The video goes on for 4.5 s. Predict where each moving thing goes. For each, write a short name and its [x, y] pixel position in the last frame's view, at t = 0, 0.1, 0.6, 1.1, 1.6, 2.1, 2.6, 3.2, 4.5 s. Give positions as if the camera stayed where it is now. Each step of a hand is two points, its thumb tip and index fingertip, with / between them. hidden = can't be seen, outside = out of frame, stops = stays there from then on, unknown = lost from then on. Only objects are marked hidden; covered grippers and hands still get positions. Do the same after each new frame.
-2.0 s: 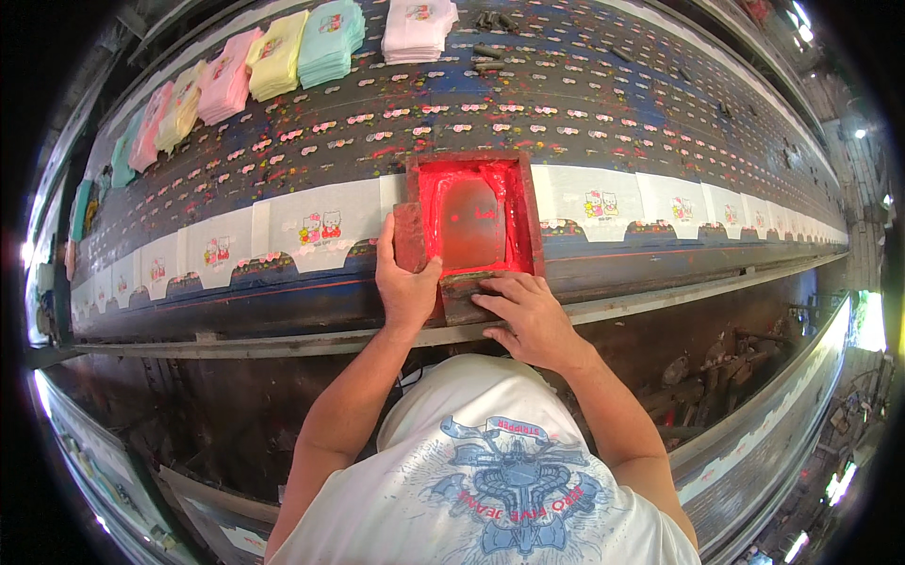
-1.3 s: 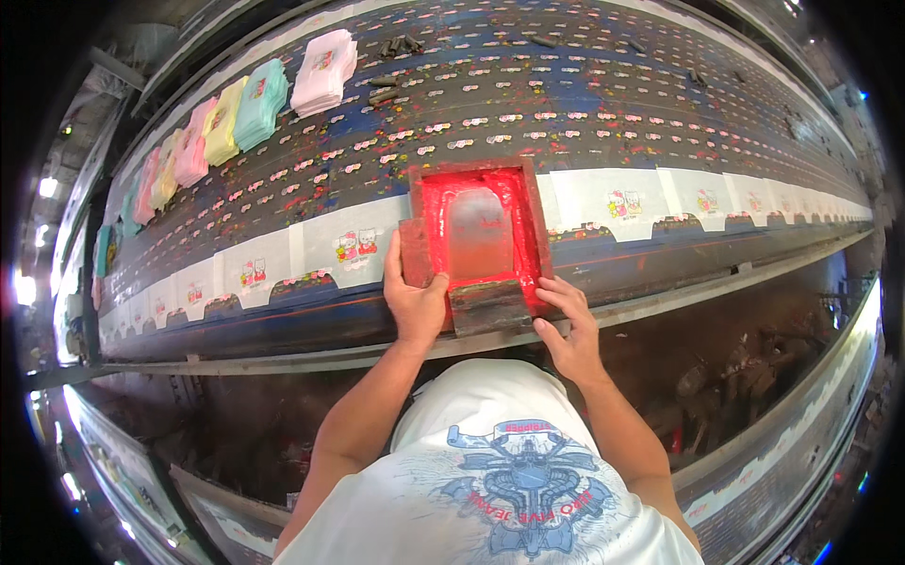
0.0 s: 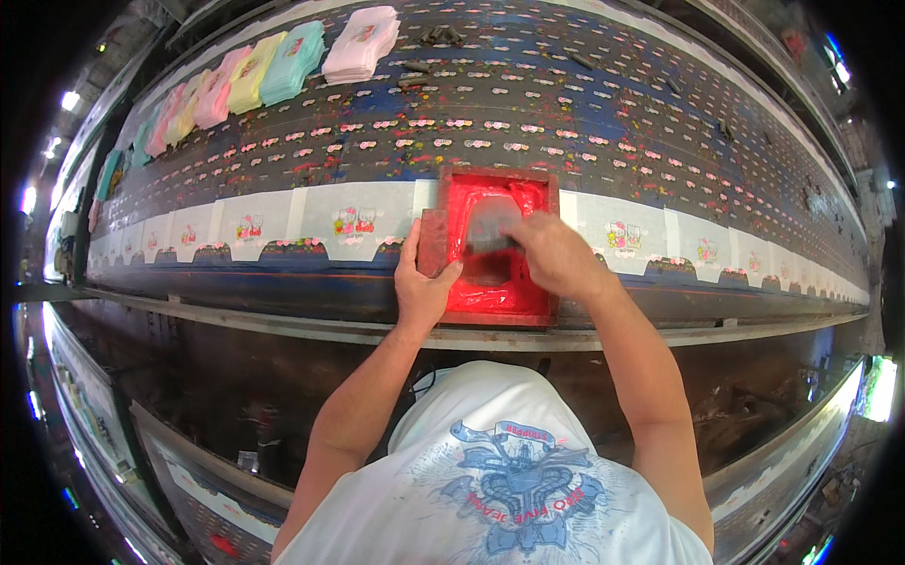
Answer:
wooden screen printing frame with red ink: [495, 246] [498, 245] [495, 245] [497, 243] [601, 249] [618, 257] [613, 257] [620, 255] [636, 251]
dark wooden squeegee: [501, 233] [503, 209] [494, 279] [491, 309] [598, 312] [615, 313] [621, 310] [628, 253] [629, 310]
left hand: [454, 263]/[420, 219] [447, 255]/[420, 221] [446, 255]/[422, 224] [451, 266]/[417, 220] [559, 272]/[528, 224] [578, 277]/[546, 228] [583, 277]/[551, 228] [585, 263]/[556, 228] [592, 273]/[572, 224]
right hand: [529, 248]/[503, 230] [530, 223]/[503, 204] [523, 298]/[492, 272] [515, 336]/[521, 301] [629, 331]/[638, 303] [653, 335]/[658, 312] [629, 333]/[624, 309] [650, 264]/[632, 247] [658, 329]/[666, 302]

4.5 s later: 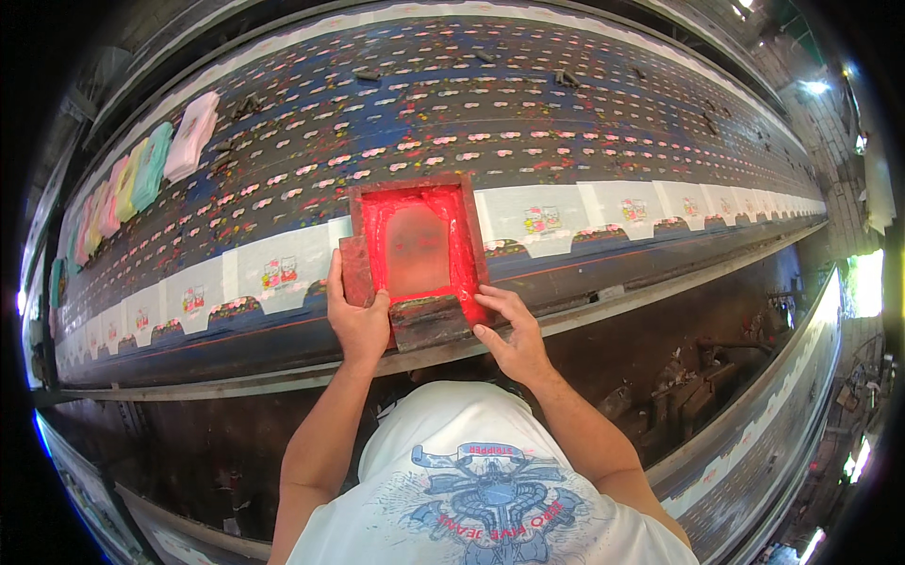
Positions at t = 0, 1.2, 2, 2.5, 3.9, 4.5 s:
wooden screen printing frame with red ink: [419, 254] [529, 237] [544, 237] [543, 238] [633, 224] [618, 227]
dark wooden squeegee: [428, 321] [557, 289] [543, 212] [551, 266] [639, 270] [653, 268]
left hand: [382, 291]/[338, 250] [500, 265]/[457, 225] [513, 262]/[473, 226] [504, 248]/[472, 228] [602, 247]/[573, 210] [603, 248]/[571, 211]
right hand: [476, 332]/[478, 298] [570, 314]/[566, 288] [562, 215]/[541, 207] [574, 277]/[549, 259] [669, 280]/[669, 258] [661, 291]/[662, 271]

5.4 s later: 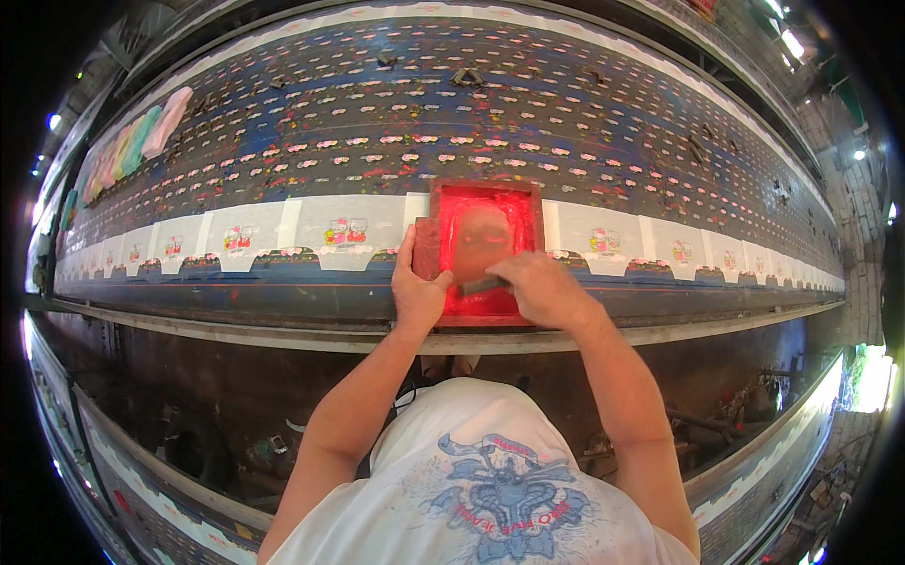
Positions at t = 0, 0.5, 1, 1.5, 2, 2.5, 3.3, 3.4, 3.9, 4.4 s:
wooden screen printing frame with red ink: [485, 251] [485, 256] [485, 252] [514, 249] [603, 257] [608, 261] [600, 258] [601, 258] [601, 261] [610, 259]
dark wooden squeegee: [489, 281] [487, 245] [482, 311] [514, 311] [600, 308] [602, 312] [611, 266] [610, 239] [608, 282] [615, 310]
left hand: [449, 273]/[411, 226] [440, 261]/[413, 231] [443, 268]/[411, 224] [472, 267]/[442, 215] [562, 272]/[536, 226] [565, 277]/[536, 230] [567, 277]/[540, 231] stops
right hand: [513, 284]/[492, 270] [511, 258]/[487, 236] [499, 332]/[480, 306] [551, 319]/[557, 292] [630, 322]/[636, 298] [640, 328]/[644, 306] [631, 270]/[616, 261] [629, 247]/[612, 235] [625, 295]/[609, 274] [627, 325]/[632, 300]

